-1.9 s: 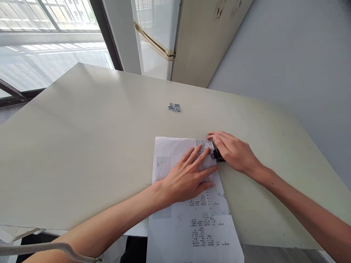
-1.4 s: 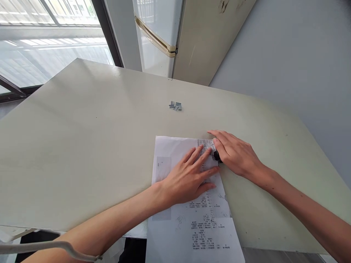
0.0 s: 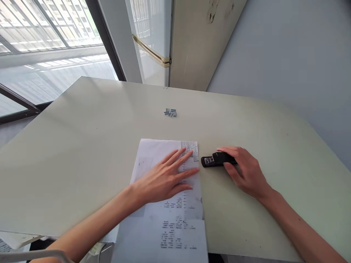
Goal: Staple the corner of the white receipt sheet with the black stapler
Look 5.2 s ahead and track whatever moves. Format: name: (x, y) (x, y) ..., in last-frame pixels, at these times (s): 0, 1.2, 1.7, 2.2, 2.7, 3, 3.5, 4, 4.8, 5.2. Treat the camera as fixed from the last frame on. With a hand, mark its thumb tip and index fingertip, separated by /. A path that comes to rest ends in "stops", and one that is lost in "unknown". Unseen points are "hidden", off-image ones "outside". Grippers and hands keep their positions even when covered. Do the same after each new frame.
black stapler: (219, 159) (229, 144) (239, 135) (241, 133) (244, 132) (268, 123) (257, 128) (249, 132) (218, 156) (215, 155)
white receipt sheet: (164, 199) (156, 172) (164, 167) (164, 167) (183, 167) (234, 164) (268, 161) (272, 161) stops
left hand: (191, 189)/(200, 171) (161, 154)/(164, 136) (159, 144)/(160, 130) (144, 165)/(150, 141) (165, 167)/(171, 143) (224, 165)/(225, 141) (258, 159)/(266, 145) (261, 177)/(262, 166) (188, 135)/(188, 141) (186, 136)/(186, 142)
right hand: (223, 162)/(217, 151) (228, 147)/(226, 141) (243, 134)/(238, 130) (244, 132)/(238, 129) (248, 130)/(242, 127) (273, 123)/(270, 119) (257, 129)/(257, 125) (249, 134)/(249, 129) (220, 157)/(215, 151) (236, 144)/(225, 145)

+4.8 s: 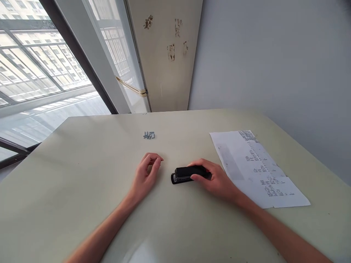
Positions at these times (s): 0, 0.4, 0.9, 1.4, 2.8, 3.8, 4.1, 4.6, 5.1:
black stapler: (190, 175) (190, 174) (190, 176) (193, 183) (192, 179) (183, 175) (174, 152) (174, 143) (172, 143)
left hand: (159, 159)/(162, 164) (157, 161)/(160, 166) (145, 154)/(148, 159) (146, 156)/(163, 160) (151, 162)/(158, 160) (152, 165)/(159, 160) (148, 164)/(153, 163) (150, 171)/(151, 162) (155, 171)/(159, 160)
right hand: (190, 175)/(188, 170) (205, 159)/(198, 161) (205, 162)/(198, 163) (193, 173)/(188, 178) (193, 171)/(184, 172) (182, 171)/(179, 165) (172, 153)/(172, 146) (172, 144)/(171, 138) (172, 145)/(169, 138)

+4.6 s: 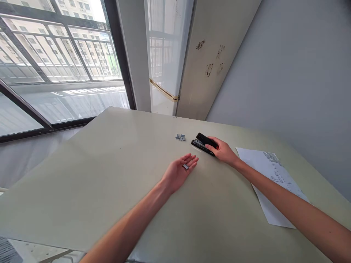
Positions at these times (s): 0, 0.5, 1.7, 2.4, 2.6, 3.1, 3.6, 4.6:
black stapler: (205, 145) (204, 144) (198, 146) (183, 140) stops
short silver staple strip: (185, 167) (191, 163) (196, 161) (196, 161) (198, 161) (205, 168) (303, 172) (303, 176)
left hand: (188, 163)/(190, 155) (193, 164)/(196, 156) (199, 161)/(202, 163) (199, 161)/(203, 161) (202, 161)/(207, 163) (212, 170)/(213, 165) (214, 167)/(212, 166) (212, 164)/(212, 169)
right hand: (205, 145)/(204, 140) (206, 146)/(202, 139) (201, 148)/(195, 142) (191, 140)/(186, 134) (201, 164)/(195, 156) (207, 172)/(201, 168) (302, 172)/(300, 172) (255, 158)/(252, 152)

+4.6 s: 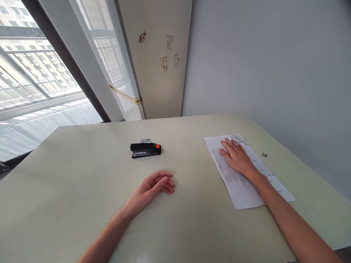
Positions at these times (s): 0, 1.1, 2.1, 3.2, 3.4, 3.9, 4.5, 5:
black stapler: (146, 150) (146, 150) (146, 150) (146, 150) (152, 149) (199, 172) (197, 177) (198, 177)
white receipt sheet: (243, 169) (239, 170) (176, 211) (136, 222) (136, 222) (136, 222) (135, 219) (135, 213)
left hand: (168, 176)/(174, 179) (169, 175)/(174, 178) (176, 201)/(182, 182) (148, 150)/(143, 145) (155, 150)/(152, 144) (200, 176)/(197, 172) (157, 201)/(156, 176) (156, 189)/(156, 168)
right hand: (221, 149)/(220, 142) (224, 148)/(227, 142) (207, 159)/(202, 162) (206, 161)/(202, 165) (206, 161)/(202, 164) (202, 176)/(197, 167) (199, 180)/(195, 173) (199, 179)/(195, 174)

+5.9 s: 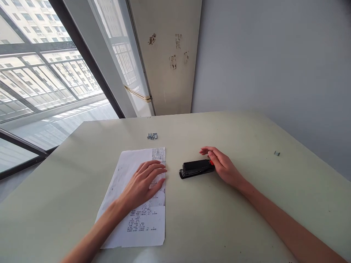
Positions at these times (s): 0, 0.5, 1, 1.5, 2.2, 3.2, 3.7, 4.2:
left hand: (163, 179)/(168, 172) (183, 177)/(183, 169) (188, 174)/(185, 171) (173, 175)/(172, 173) (154, 139)/(153, 141) (161, 146)/(165, 143) (161, 143)/(160, 140) (161, 141)/(159, 143)
right hand: (210, 152)/(201, 151) (210, 152)/(201, 151) (208, 154)/(199, 154) (197, 170)/(199, 167) stops

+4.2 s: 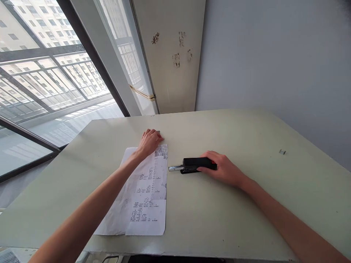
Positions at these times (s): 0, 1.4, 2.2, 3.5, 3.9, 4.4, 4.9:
short silver staple strip: (161, 139) (176, 168) (174, 169) hidden hidden hidden hidden
left hand: (163, 138)/(161, 140) (175, 168)/(175, 168) (170, 171)/(172, 169) (187, 168)/(182, 161) (166, 146)/(163, 144) (161, 137)/(157, 137) (159, 138)/(156, 138)

